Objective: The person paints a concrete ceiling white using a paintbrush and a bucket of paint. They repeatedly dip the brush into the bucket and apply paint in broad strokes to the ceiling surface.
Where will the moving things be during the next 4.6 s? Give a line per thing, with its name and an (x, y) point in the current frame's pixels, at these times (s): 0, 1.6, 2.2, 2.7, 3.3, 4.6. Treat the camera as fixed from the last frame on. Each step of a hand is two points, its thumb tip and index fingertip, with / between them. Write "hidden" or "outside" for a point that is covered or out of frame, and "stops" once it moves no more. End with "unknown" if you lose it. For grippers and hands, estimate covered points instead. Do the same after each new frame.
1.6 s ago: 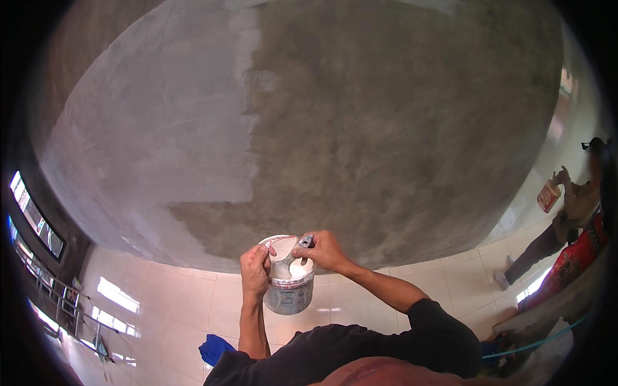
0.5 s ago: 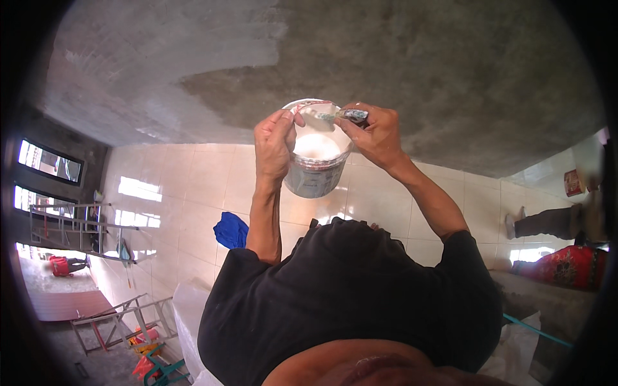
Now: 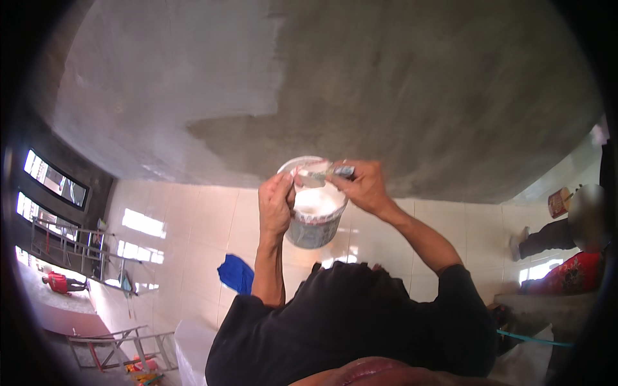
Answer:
gray and white paint bucket: (313, 205) (313, 212) (298, 195) (285, 191) (287, 185) (293, 191)
wide paintbrush: (321, 178) (322, 191) (340, 151) outside hidden hidden
left hand: (287, 175)/(299, 187) (287, 175)/(300, 184) (268, 161)/(278, 169) (260, 164)/(269, 171) (260, 158)/(269, 166) (255, 164)/(264, 169)
right hand: (331, 178)/(333, 172) (331, 181)/(333, 177) (364, 142)/(365, 141) outside unknown

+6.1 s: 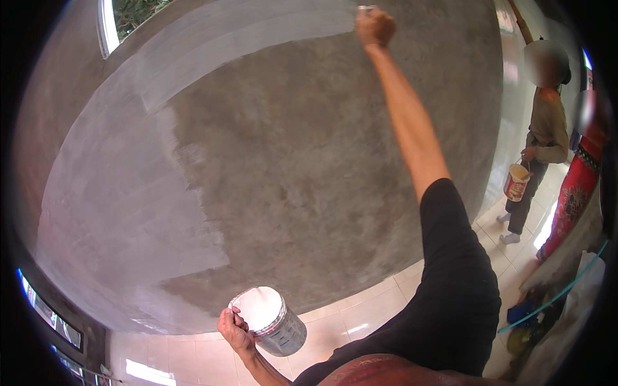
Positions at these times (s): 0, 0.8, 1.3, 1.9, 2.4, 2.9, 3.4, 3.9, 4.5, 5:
wide paintbrush: (365, 10) (155, 86) (371, 30) (297, 238) (272, 307) (278, 316) (275, 302) (276, 294) stops
left hand: (225, 310)/(236, 314) (233, 311)/(243, 316) (227, 312)/(237, 316) (230, 304)/(241, 309) (239, 298)/(251, 307) (247, 300)/(257, 309) stops
right hand: (362, 10)/(367, 14) (156, 90)/(162, 90) (366, 26)/(367, 32) (314, 207)/(313, 205) (280, 305)/(275, 297) (285, 314)/(279, 308) (280, 307)/(276, 299) (281, 298)/(281, 291) (283, 301)/(285, 297) (285, 301)/(286, 296)

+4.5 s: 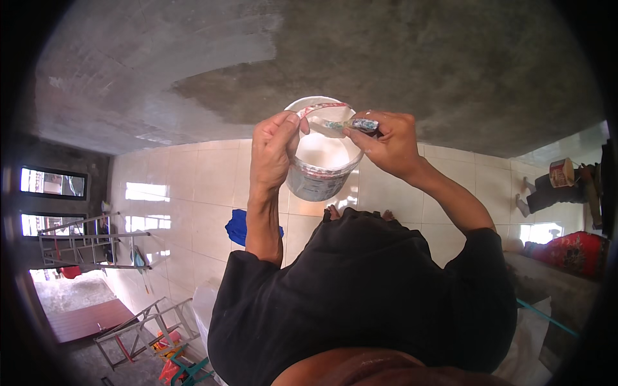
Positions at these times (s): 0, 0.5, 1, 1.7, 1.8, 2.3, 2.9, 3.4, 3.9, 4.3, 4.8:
wide paintbrush: (341, 125) (343, 120) (332, 137) (335, 120) (342, 122) (332, 120) (325, 128) (332, 123) (336, 111) (326, 132) (328, 110)
right hand: (350, 130)/(353, 125) (351, 130)/(355, 124) (345, 129)/(346, 128) (345, 134)/(348, 127) (348, 131)/(353, 126) (344, 124)/(344, 116) (334, 127)/(337, 122) (341, 125)/(343, 117) (347, 123)/(353, 116) (337, 122)/(341, 123) (339, 118)/(340, 108)

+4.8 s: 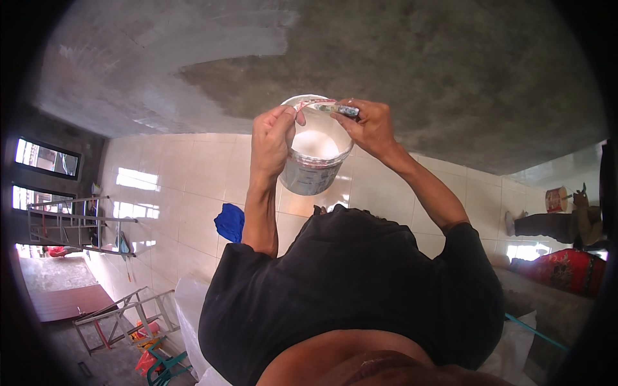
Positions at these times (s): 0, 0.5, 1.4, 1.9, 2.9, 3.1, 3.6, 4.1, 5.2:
wide paintbrush: (326, 108) (324, 128) (327, 117) (325, 109) outside hidden hidden hidden hidden
left hand: (291, 108)/(301, 123) (288, 105)/(300, 117) (288, 107)/(297, 122) (282, 110)/(291, 122) (276, 115)/(287, 125) (274, 115)/(284, 124) (273, 111)/(283, 120) (277, 110)/(286, 119) (266, 114)/(278, 121)
right hand: (336, 116)/(338, 107) (335, 120)/(339, 120) (335, 116)/(340, 113) (330, 118)/(331, 110) outside unknown

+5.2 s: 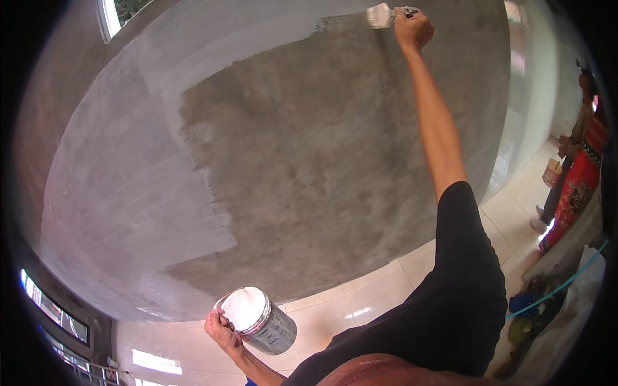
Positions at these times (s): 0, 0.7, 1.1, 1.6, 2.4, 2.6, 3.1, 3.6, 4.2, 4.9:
gray and white paint bucket: (259, 320) (257, 325) (256, 320) (250, 319) (246, 320) stops
wide paintbrush: (392, 14) (296, 41) (406, 26) (337, 108) (258, 309) (259, 310) (255, 309) (254, 299) (252, 306) (255, 296)
left hand: (211, 311)/(220, 313) (211, 313)/(220, 315) (212, 309)/(222, 313) (218, 307)/(227, 311) (228, 300)/(237, 307) (229, 298)/(238, 307) (227, 299)/(235, 307) (227, 301)/(236, 308) (226, 298)/(235, 305) (227, 304)/(235, 312)
right hand: (394, 6)/(399, 14) (305, 29)/(315, 40) (416, 21)/(421, 30) (368, 104)/(366, 102) (262, 308)/(261, 301) (262, 310)/(262, 303) (260, 309)/(258, 302) (259, 304)/(258, 298) (256, 300)/(259, 298) (263, 302)/(268, 300)

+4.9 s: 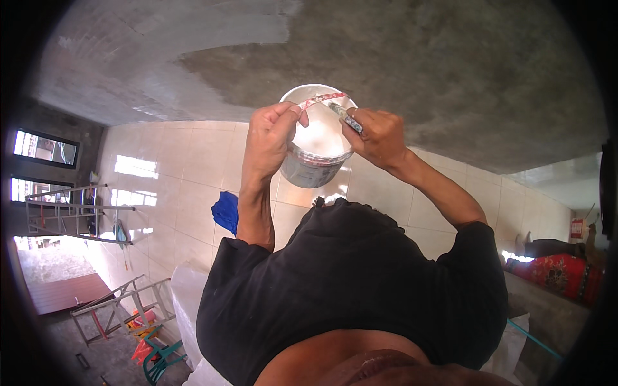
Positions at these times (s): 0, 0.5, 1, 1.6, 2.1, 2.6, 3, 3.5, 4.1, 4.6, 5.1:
wide paintbrush: (338, 111) (330, 129) (337, 108) (338, 122) (342, 114) (339, 115) (327, 124) (338, 108) (328, 124) (331, 114) (348, 103)
right hand: (347, 125)/(357, 127) (343, 122)/(345, 119) (345, 117)/(347, 108) (350, 120)/(353, 118) (354, 118)/(357, 111) (347, 121)/(352, 117) (341, 113)/(344, 115) (338, 120)/(345, 115) (341, 114)/(341, 112) (341, 120)/(342, 107) (375, 91)/(375, 92)

